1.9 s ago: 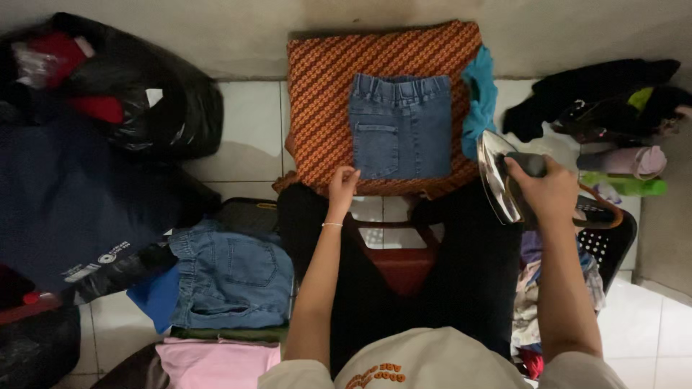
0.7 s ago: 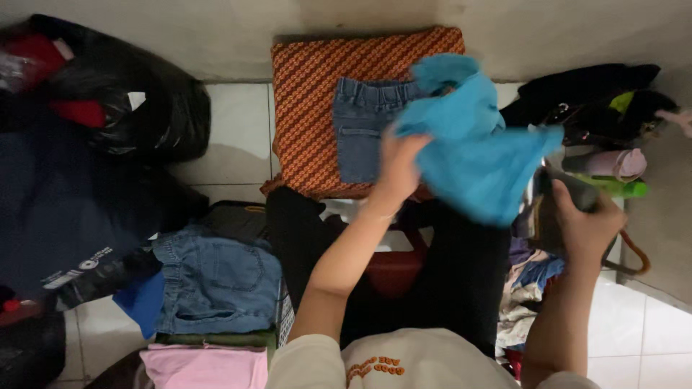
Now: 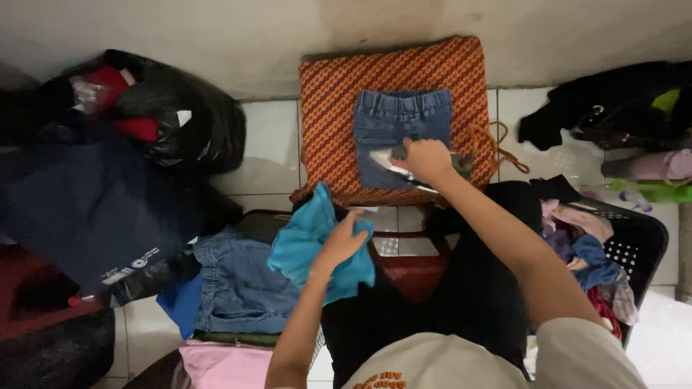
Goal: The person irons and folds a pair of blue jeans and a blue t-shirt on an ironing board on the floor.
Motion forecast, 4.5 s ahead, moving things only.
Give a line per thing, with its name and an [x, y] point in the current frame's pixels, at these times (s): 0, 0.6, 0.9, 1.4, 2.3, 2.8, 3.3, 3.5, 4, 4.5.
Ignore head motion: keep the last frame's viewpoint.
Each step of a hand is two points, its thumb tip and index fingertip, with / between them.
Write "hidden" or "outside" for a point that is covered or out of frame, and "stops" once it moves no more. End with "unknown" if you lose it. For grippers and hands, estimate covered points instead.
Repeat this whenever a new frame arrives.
clothes iron: [419, 168] [421, 159] [433, 162] [437, 165] [430, 162] [430, 121] stops
folded blue denim shorts: [401, 135] [401, 135] [401, 135] [401, 135] [393, 145] [342, 199] [278, 267] [300, 253] [191, 305] [248, 285]
turquoise snowman t-shirt: [319, 246] [316, 228] [316, 228] [316, 228] [316, 228] [325, 234] [345, 265] [356, 262] stops
left hand: [370, 230]/[360, 206] [373, 178]/[362, 166] [387, 179]/[385, 160] [386, 179]/[381, 166] [369, 172]/[357, 168] [314, 208]/[319, 212] [304, 257]/[315, 261] [386, 277]/[392, 257] [213, 336]/[249, 291] [247, 320]/[253, 312]
right hand: [390, 161]/[410, 147] [405, 149]/[428, 140] [418, 147]/[442, 143] [417, 154]/[440, 147] [419, 158]/[438, 141] [412, 106]/[439, 82] [346, 242]/[315, 225] [347, 216]/[315, 209] [209, 290]/[176, 297] [298, 303]/[295, 301]

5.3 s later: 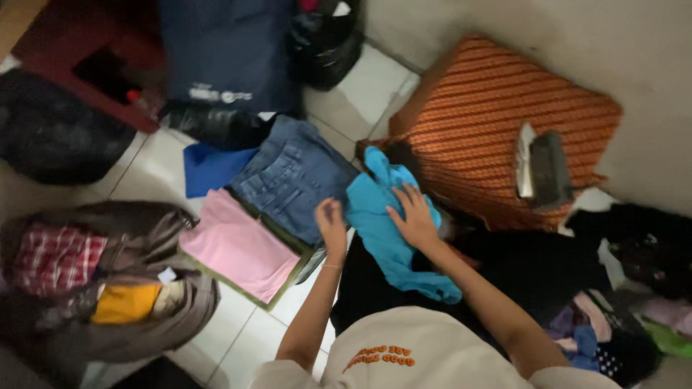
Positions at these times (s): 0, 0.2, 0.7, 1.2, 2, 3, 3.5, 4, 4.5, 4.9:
turquoise snowman t-shirt: [389, 221] [396, 215] [472, 228] [504, 224] [468, 218] [478, 212] [509, 260] [510, 231] [463, 237] [523, 238]
left hand: [340, 206]/[328, 203] [391, 193]/[381, 182] [488, 201]/[495, 191] [531, 234]/[533, 221] [499, 253]/[501, 231] [525, 211]/[527, 206] [552, 365]/[551, 363] [507, 354]/[507, 339] [497, 272]/[508, 262] [503, 203]/[515, 196]
right hand: [388, 210]/[395, 188] [417, 212]/[423, 200] [531, 226]/[524, 213] [539, 242]/[524, 230] [520, 249]/[524, 246] [568, 260]/[577, 253] [533, 261]/[538, 253] [535, 271]/[535, 262] [547, 260]/[544, 249] [599, 259]/[593, 246]

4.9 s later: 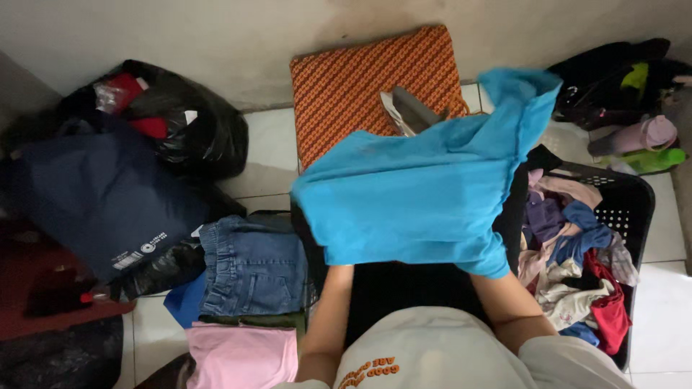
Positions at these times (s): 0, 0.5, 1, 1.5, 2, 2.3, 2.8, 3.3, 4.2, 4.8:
turquoise snowman t-shirt: [422, 189] [505, 223] [423, 225] [417, 233] [387, 200] [353, 200] [349, 210] [336, 278] [333, 209] [334, 215]
left hand: [349, 190]/[365, 173] [381, 194]/[391, 178] [345, 200]/[355, 186] [396, 265]/[395, 245] [216, 229]/[216, 220] [208, 231]/[158, 211] [276, 266]/[276, 256] [106, 379]/[86, 360] [354, 302]/[342, 270] [352, 289]/[345, 280]
right hand: [449, 179]/[440, 171] [461, 196]/[449, 191] [442, 194]/[427, 192] [477, 171]/[461, 171] [563, 175]/[560, 176] [487, 184]/[483, 151] [451, 228]/[441, 218] [517, 158]/[499, 137] [370, 286]/[352, 249] [361, 277]/[357, 274]

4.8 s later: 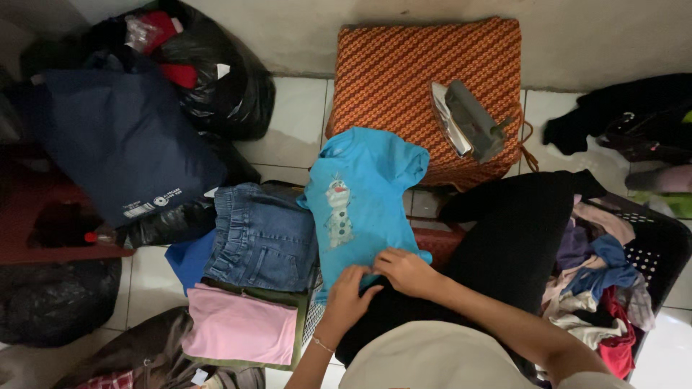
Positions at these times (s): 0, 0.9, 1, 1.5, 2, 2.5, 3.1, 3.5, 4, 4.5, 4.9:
clothes iron: [467, 120] [467, 120] [467, 120] [467, 120] [460, 105] [523, 105] [623, 245] [609, 253] [587, 265] [560, 280] [560, 280]
turquoise snowman t-shirt: [362, 205] [361, 203] [362, 204] [373, 212] [363, 211] [363, 212] [370, 211] [375, 204] [362, 201] [364, 194] [370, 188]
left hand: [374, 286]/[367, 274] [375, 268]/[371, 255] [395, 260]/[391, 248] [372, 165]/[374, 164] [387, 190]/[382, 179] [393, 185]/[389, 183] [401, 185]/[396, 181] [402, 236]/[396, 221] [382, 265]/[382, 260] [394, 225]/[395, 217] [361, 221]/[365, 201]
right hand: [383, 274]/[380, 270] [421, 235]/[409, 227] [417, 245]/[405, 236] [517, 113]/[511, 110] [456, 119]/[468, 96] [530, 111]/[546, 109] [639, 227]/[643, 236] [545, 255]/[547, 259] [567, 252]/[573, 256] [416, 229]/[411, 207] [427, 207]/[426, 196]

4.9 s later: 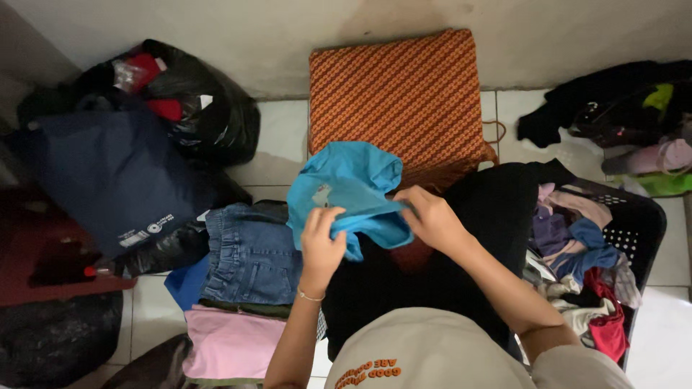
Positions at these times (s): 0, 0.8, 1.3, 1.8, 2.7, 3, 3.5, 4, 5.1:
turquoise snowman t-shirt: [346, 197] [365, 221] [406, 224] [419, 68] [400, 108] [401, 111] [403, 154] [406, 212] [416, 199]
left hand: [340, 230]/[341, 210] [234, 227]/[230, 221] [251, 218]/[237, 201] [248, 8]/outside [335, 177]/[334, 171] [337, 171]/[333, 167] [294, 179]/[296, 174] [268, 206]/[251, 207] [291, 204]/[307, 202]
right hand: [402, 210]/[399, 200] [484, 221]/[485, 206] [594, 228]/[598, 214] outside [477, 163]/[470, 150] [475, 161]/[476, 146] [531, 152]/[528, 141] [564, 177]/[566, 162] [576, 166]/[579, 153]

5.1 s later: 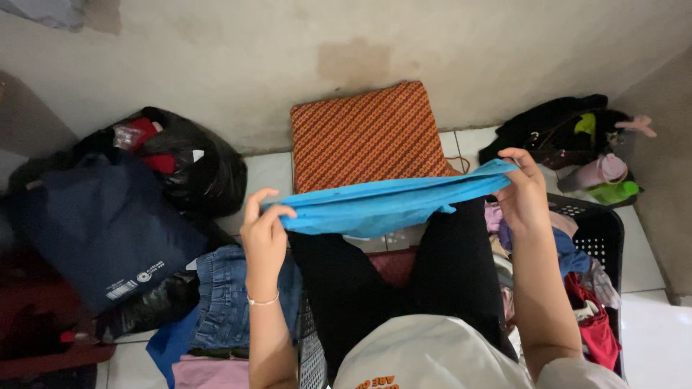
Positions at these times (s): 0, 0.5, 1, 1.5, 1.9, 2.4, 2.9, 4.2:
turquoise snowman t-shirt: [384, 205] [375, 177] [393, 72] [365, 148] [369, 149] [366, 165] [363, 145] [385, 179]
left hand: [274, 218]/[289, 215] [271, 166]/[274, 152] [256, 107]/[253, 87] [316, 208]/[319, 198] [335, 217]/[333, 201] [337, 226]/[335, 211] [323, 215]/[310, 199] [285, 193]/[289, 175]
right hand: [505, 163]/[505, 153] [495, 139]/[500, 123] [528, 34]/[536, 28] [438, 187]/[440, 177] [435, 202]/[420, 188] [421, 213]/[423, 208] [436, 193]/[439, 186] [486, 151]/[487, 150]

